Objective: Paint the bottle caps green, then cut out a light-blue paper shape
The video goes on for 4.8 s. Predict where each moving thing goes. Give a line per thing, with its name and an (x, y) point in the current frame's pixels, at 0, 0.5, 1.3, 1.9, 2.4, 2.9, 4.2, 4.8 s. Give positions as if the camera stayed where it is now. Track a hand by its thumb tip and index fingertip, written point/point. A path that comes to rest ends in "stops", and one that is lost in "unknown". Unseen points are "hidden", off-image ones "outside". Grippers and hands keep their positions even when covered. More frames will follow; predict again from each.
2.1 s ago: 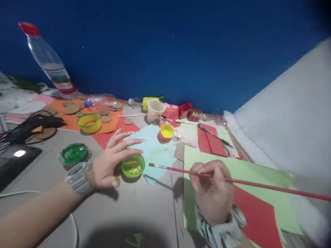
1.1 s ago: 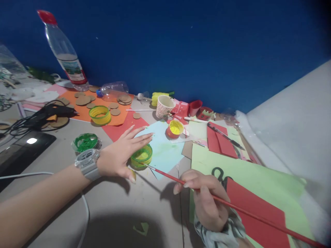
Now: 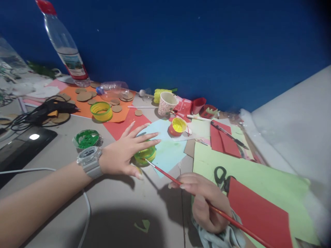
red-handled paintbrush: (204, 203) (207, 201) (208, 198) (210, 197) (222, 195) (228, 193) (240, 183) (226, 179)
right hand: (194, 197)/(183, 189) (199, 195)/(188, 185) (202, 192)/(189, 184) (209, 194)/(195, 185) (214, 188)/(202, 179) (211, 178)/(200, 175) (202, 161)/(200, 170) (193, 162)/(191, 168)

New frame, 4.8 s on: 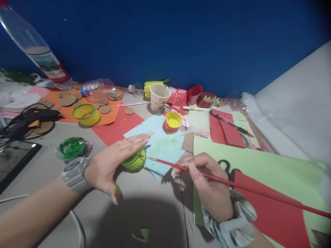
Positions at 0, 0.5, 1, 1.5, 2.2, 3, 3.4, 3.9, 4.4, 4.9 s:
red-handled paintbrush: (228, 183) (228, 183) (235, 168) (250, 166) (228, 178) (226, 176) (226, 177) (225, 161) (232, 156) (219, 193)
green and yellow ribbed plastic ring: (133, 160) (134, 159) (135, 164) (139, 168) (136, 166) (132, 163) (132, 164) (133, 173) (138, 172) (131, 166)
left hand: (119, 212)/(150, 141) (120, 210)/(145, 136) (113, 223)/(147, 142) (141, 214)/(156, 145) unknown
right hand: (188, 163)/(186, 171) (192, 163)/(190, 171) (210, 150)/(209, 160) (238, 147)/(234, 158) (187, 160)/(187, 170) (190, 159)/(189, 169) (188, 160)/(187, 169) (212, 146)/(212, 156) (230, 142)/(226, 152) (184, 174)/(182, 184)

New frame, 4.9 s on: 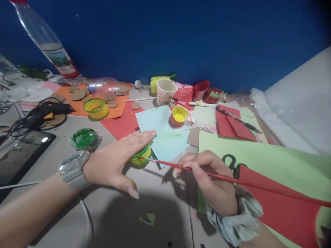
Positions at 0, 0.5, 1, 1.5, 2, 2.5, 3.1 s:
red-handled paintbrush: (228, 178) (228, 177) (230, 177) (234, 173) (233, 169) (233, 169) (243, 176)
left hand: (139, 199)/(157, 135) (143, 194)/(157, 132) (140, 192)/(156, 134) unknown
right hand: (191, 162)/(190, 171) (195, 160)/(192, 165) (198, 160)/(196, 166) (199, 156)/(197, 165) (200, 152)/(199, 162) (198, 152)/(196, 160) (219, 142)/(201, 142)

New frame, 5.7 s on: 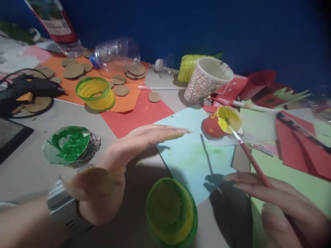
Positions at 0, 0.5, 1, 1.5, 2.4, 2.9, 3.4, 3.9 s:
red-handled paintbrush: (261, 176) (273, 202) outside outside outside outside hidden hidden
green and yellow ribbed plastic ring: (172, 212) (172, 212) (172, 212) (157, 192) (170, 178) (181, 161) (179, 151) (178, 151)
right hand: (255, 205)/(235, 192) (256, 203)/(234, 190) (271, 208)/(246, 194) (265, 213)/(239, 193) (283, 227)/(266, 209) (308, 230)/(292, 212) unknown

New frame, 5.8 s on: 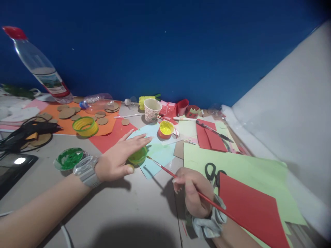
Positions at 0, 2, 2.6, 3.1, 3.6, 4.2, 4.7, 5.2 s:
red-handled paintbrush: hidden hidden (179, 178) (180, 179) (182, 176) (183, 177) (208, 179) (217, 185)
left hand: (135, 173)/(152, 140) (134, 190)/(148, 140) (132, 176)/(147, 139) (130, 170)/(146, 137) (130, 170)/(146, 138) (131, 168)/(146, 138) (130, 187)/(150, 144) (139, 195)/(149, 140)

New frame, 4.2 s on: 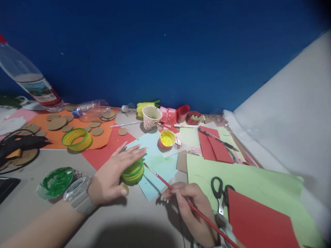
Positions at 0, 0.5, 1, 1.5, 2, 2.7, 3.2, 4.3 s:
red-handled paintbrush: (190, 205) (222, 210) (233, 218) (226, 208) (222, 222) (222, 182) (220, 180) (221, 186)
green and yellow ribbed plastic ring: (132, 172) (133, 180) (136, 182) (141, 175) (140, 175) (137, 173) (139, 171) (140, 170)
left hand: (129, 196)/(146, 153) (128, 222)/(151, 160) (139, 229)/(150, 157) (144, 207)/(153, 147) (139, 217)/(148, 155) (129, 239)/(133, 156) (129, 240)/(136, 153) (135, 226)/(140, 150)
right hand: (179, 197)/(175, 198) (204, 185)/(199, 194) (205, 181)/(199, 188) (203, 175)/(192, 177) (198, 176)/(188, 170) (187, 167)/(176, 171) (186, 166)/(174, 174) (184, 174)/(174, 183)

